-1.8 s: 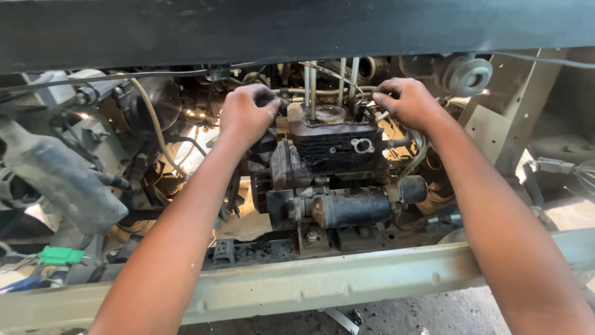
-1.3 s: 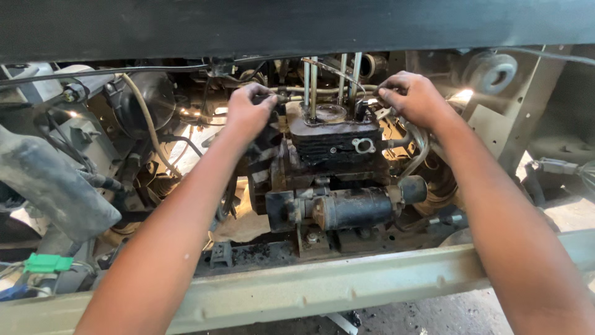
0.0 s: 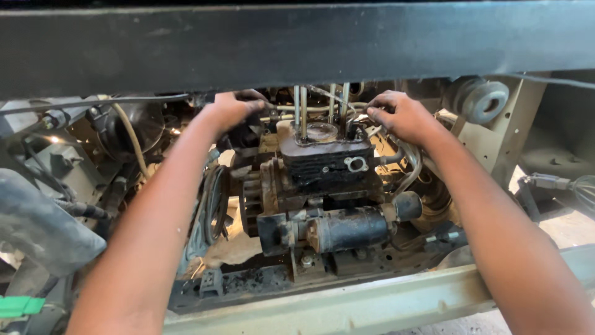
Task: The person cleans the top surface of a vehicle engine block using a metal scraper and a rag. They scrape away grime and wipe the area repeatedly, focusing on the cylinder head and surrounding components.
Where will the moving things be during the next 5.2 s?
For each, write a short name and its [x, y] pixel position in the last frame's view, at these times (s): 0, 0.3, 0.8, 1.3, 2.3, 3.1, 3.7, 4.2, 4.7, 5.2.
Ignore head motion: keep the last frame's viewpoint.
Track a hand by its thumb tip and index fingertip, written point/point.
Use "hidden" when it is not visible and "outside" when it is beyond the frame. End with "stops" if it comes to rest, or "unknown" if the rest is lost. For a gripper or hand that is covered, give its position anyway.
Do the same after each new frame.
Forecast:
dirty striped rag: [243, 133] [258, 140] [252, 135] [257, 126] [284, 103] [268, 112] [260, 130] [258, 153] [261, 149] [357, 142]
left hand: [262, 106]/[265, 104] [282, 119]/[285, 112] [272, 107]/[263, 105] [276, 85]/[274, 75] [301, 43]/[291, 29] [286, 60]/[278, 47] [277, 102]/[275, 94] [274, 127]/[275, 121] [276, 117]/[274, 113] [367, 149]/[362, 144]
right hand: [369, 113]/[370, 107] [367, 111]/[369, 106] [367, 111]/[368, 108] [368, 110]/[369, 108] [372, 110]/[374, 105] [373, 112]/[376, 103] [374, 109]/[385, 95] [373, 114]/[387, 103] [376, 112]/[383, 103] [376, 112]/[381, 106]

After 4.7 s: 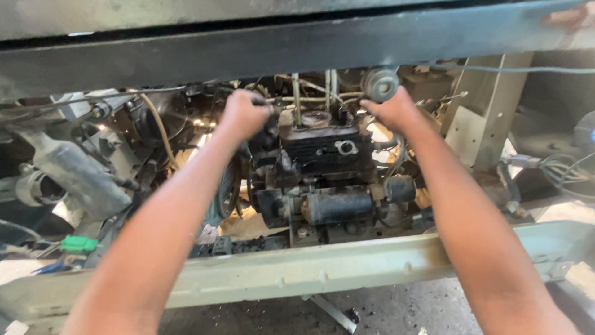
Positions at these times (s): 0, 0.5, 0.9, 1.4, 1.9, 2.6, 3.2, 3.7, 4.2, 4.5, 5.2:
flat metal scraper blade: [333, 313] [333, 313] [333, 313] [333, 313] [333, 313] [333, 313] [333, 313] [333, 313] [333, 313] [333, 313] [321, 302]
dirty striped rag: [263, 136] [333, 127] [312, 126] [365, 138] [340, 133] [304, 125] [291, 173] outside outside hidden hidden
left hand: [274, 109]/[273, 107] [341, 132]/[338, 129] [303, 148]/[302, 140] [351, 140]/[354, 137] [355, 128]/[354, 122] [330, 139]/[335, 136] [282, 138]/[285, 135] [208, 304]/[218, 280] outside outside outside
right hand: [362, 103]/[369, 96] [362, 104]/[367, 98] [364, 105]/[365, 99] [364, 108]/[363, 99] [360, 104]/[366, 97] [360, 103]/[368, 94] [360, 102]/[365, 96] [404, 105]/[406, 102] [357, 171]/[357, 164] [306, 303]/[298, 294] [338, 318]/[334, 298]

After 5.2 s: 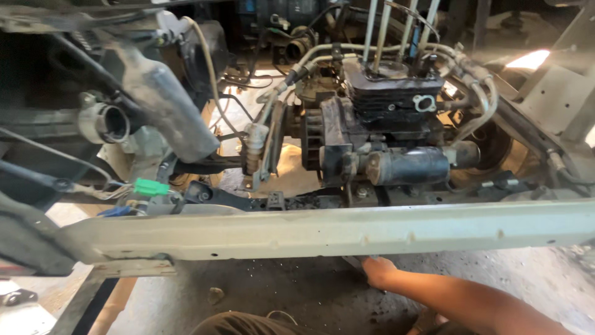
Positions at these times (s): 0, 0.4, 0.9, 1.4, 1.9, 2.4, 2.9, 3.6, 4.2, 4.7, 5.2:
flat metal scraper blade: [354, 263] [365, 271] [393, 292] [453, 226] [406, 145] [401, 158] [429, 174] [411, 168] [450, 139] [408, 157] [423, 169]
dirty striped rag: hidden hidden [303, 297] [403, 276] [393, 231] [419, 224] [431, 242] [466, 257] [403, 298] [450, 294] [424, 295]
left hand: outside outside/[341, 324] [293, 318]/[293, 241] [430, 278]/[422, 235] [427, 176]/[411, 149] [416, 186]/[402, 147] [446, 194]/[446, 176] [425, 151]/[445, 151] [480, 142]/[486, 129] [426, 145]/[420, 162] [433, 145]/[437, 165]
right hand: [372, 279]/[367, 261] [364, 269]/[355, 245] [407, 302]/[393, 284] [447, 257]/[437, 231] [432, 230]/[424, 217] [482, 205]/[461, 198] [449, 219]/[449, 203] [474, 200]/[450, 200] [408, 249]/[397, 241] [453, 246]/[446, 231] [430, 232]/[418, 219]

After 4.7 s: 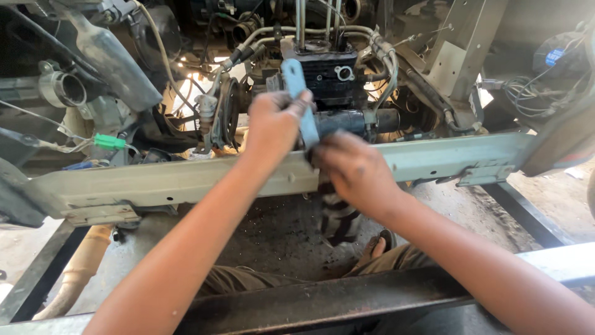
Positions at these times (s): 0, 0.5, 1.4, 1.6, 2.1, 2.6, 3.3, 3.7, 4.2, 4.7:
flat metal scraper blade: [301, 104] [311, 111] [279, 115] [301, 124] [347, 121] [356, 76] [316, 90] [315, 80] [318, 78] [313, 78]
dirty striped rag: [337, 200] [326, 209] [378, 279] [378, 279] [378, 279] [378, 279] hidden hidden hidden hidden
left hand: [308, 92]/[311, 108] [310, 90]/[320, 108] [283, 98]/[290, 113] [310, 119]/[313, 120] [321, 133]/[325, 127] [286, 80]/[281, 77] [267, 47]/[270, 39] [267, 51]/[268, 43] [271, 56]/[272, 50] [269, 48]/[270, 42]
right hand: [330, 161]/[321, 148] [321, 157]/[314, 150] [461, 207]/[451, 170] [438, 211]/[427, 165] [384, 132]/[368, 114] [367, 91]/[353, 73] [326, 101]/[315, 87] [322, 91]/[320, 83] [320, 84]/[320, 77] [315, 85]/[315, 77]

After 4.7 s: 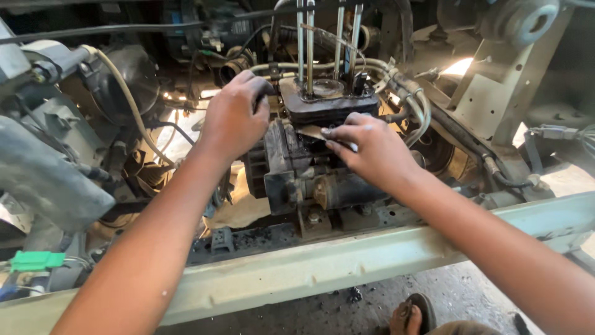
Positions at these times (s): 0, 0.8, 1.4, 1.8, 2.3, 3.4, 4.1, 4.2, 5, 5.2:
flat metal scraper blade: [325, 136] [309, 143] [311, 147] [303, 141] [336, 139] [343, 133] [359, 135] [361, 141] [360, 131] [359, 133]
left hand: [265, 99]/[266, 91] [227, 88]/[224, 85] [226, 75]/[221, 75] [239, 89]/[234, 87] [242, 98]/[237, 93] [249, 118]/[244, 111] [317, 266]/[316, 252] [333, 323]/[327, 306] [320, 155]/[310, 151] [295, 120]/[287, 110]
right hand: [329, 145]/[327, 134] [327, 159]/[319, 149] [317, 155]/[318, 143] [308, 149]/[323, 131] [333, 142]/[349, 129] [350, 147]/[358, 122] [360, 148]/[376, 133] [359, 152]/[377, 136] [354, 140]/[376, 129] [354, 145]/[366, 124]

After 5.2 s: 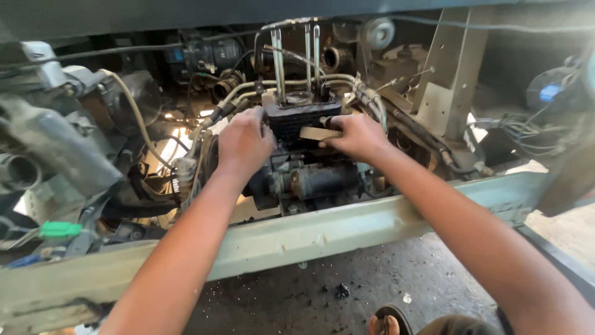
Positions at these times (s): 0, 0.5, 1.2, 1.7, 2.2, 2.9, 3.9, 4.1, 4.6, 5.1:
flat metal scraper blade: [324, 135] [322, 143] [311, 138] [336, 138] [330, 133] [332, 136] [327, 132] [326, 132] [321, 130] [326, 134]
left hand: [267, 124]/[261, 117] [253, 110]/[253, 93] [249, 114]/[248, 97] [248, 117]/[248, 104] [260, 118]/[260, 106] [249, 113]/[249, 104] [252, 116]/[252, 105] [252, 116]/[253, 105] [258, 120]/[258, 109] [258, 123]/[256, 112]
right hand: [319, 144]/[331, 127] [321, 151]/[334, 141] [307, 146]/[326, 156] [328, 145]/[356, 144] [318, 139]/[348, 147] [321, 142]/[352, 146] [321, 135]/[346, 150] [322, 136]/[341, 151] [318, 128]/[328, 142] [324, 134]/[337, 149]

